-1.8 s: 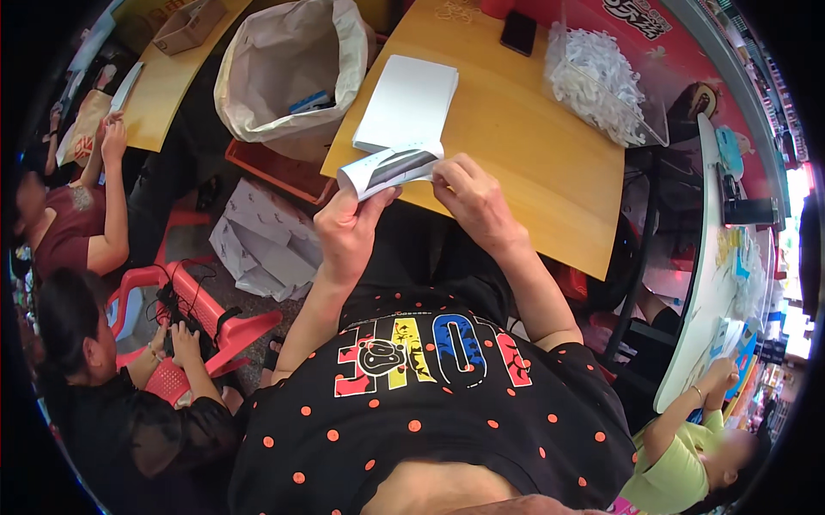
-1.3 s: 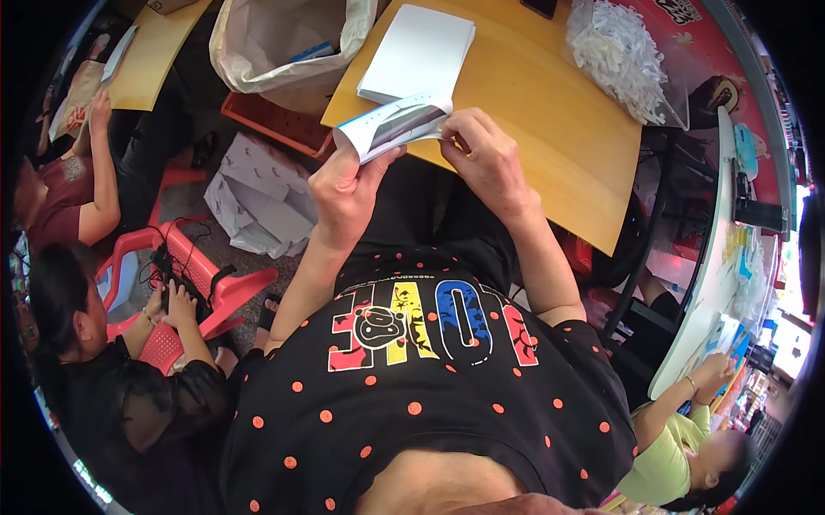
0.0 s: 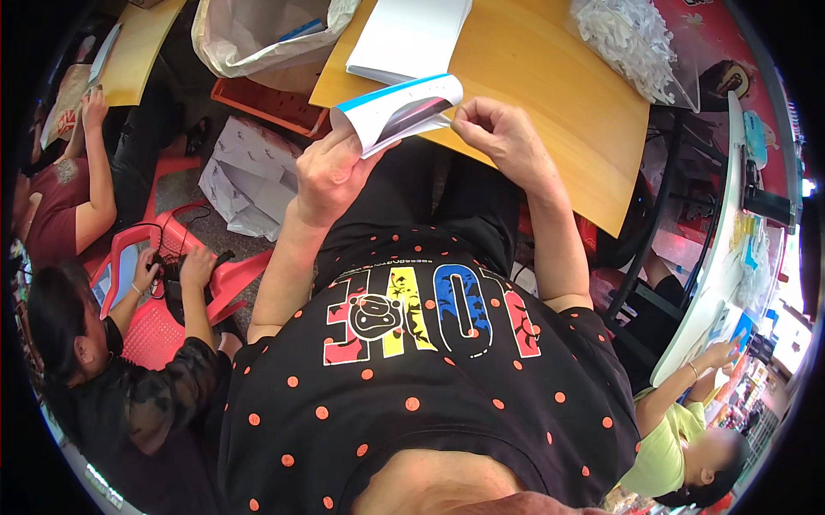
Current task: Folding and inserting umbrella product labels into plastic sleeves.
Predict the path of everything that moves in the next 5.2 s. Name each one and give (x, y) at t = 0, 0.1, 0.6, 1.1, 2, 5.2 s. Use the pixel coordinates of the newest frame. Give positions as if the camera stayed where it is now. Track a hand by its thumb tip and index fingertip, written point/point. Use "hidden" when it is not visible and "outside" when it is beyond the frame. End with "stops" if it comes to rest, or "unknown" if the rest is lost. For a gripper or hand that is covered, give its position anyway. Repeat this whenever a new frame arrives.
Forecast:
printed umbrella label sheet: (397, 112) (396, 111) (402, 102) (400, 88) (403, 96) hidden
white adhesive backing strip: (438, 122) (438, 136) (413, 140) hidden hidden hidden
left hand: (384, 141)/(382, 123) (382, 141)/(379, 123) (387, 131)/(384, 114) (364, 88)/(376, 82) (378, 102)/(389, 98) unknown
right hand: (456, 123)/(460, 131) (461, 138)/(462, 143) (436, 164)/(433, 153) (663, 22)/(681, 14) (446, 99)/(445, 92) (511, 53)/(504, 27)

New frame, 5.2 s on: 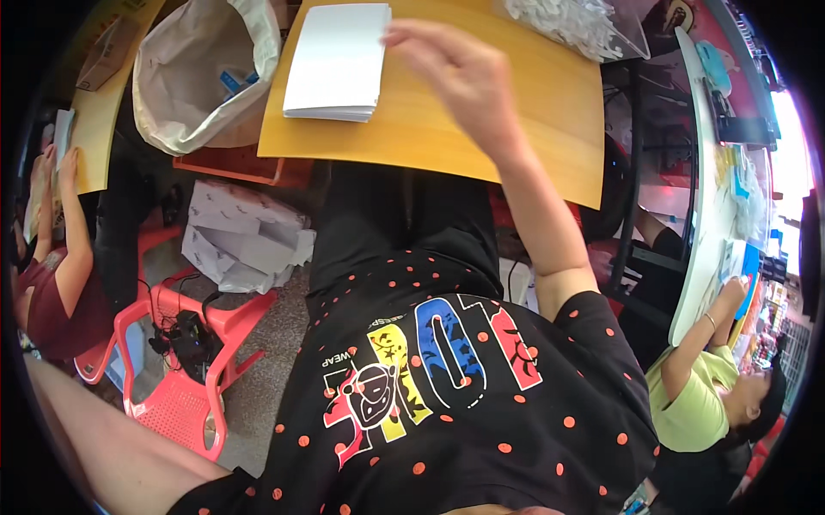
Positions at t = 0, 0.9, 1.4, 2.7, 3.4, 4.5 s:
printed umbrella label sheet: (336, 57) (329, 49) (331, 165) (367, 135) (360, 140) (364, 142)
right hand: (426, 54)/(416, 29) (381, 80)/(363, 64) (411, 198)/(403, 189) (415, 125)/(425, 122) (404, 128)/(405, 122) (390, 140)/(381, 132)

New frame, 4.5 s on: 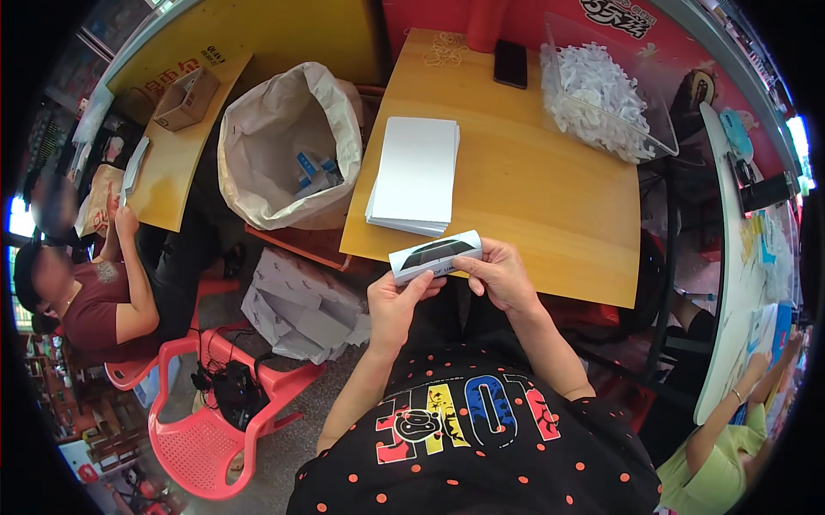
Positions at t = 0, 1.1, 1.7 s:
right hand: (458, 258)/(451, 249) (474, 265)/(476, 260) (471, 259)/(473, 254)

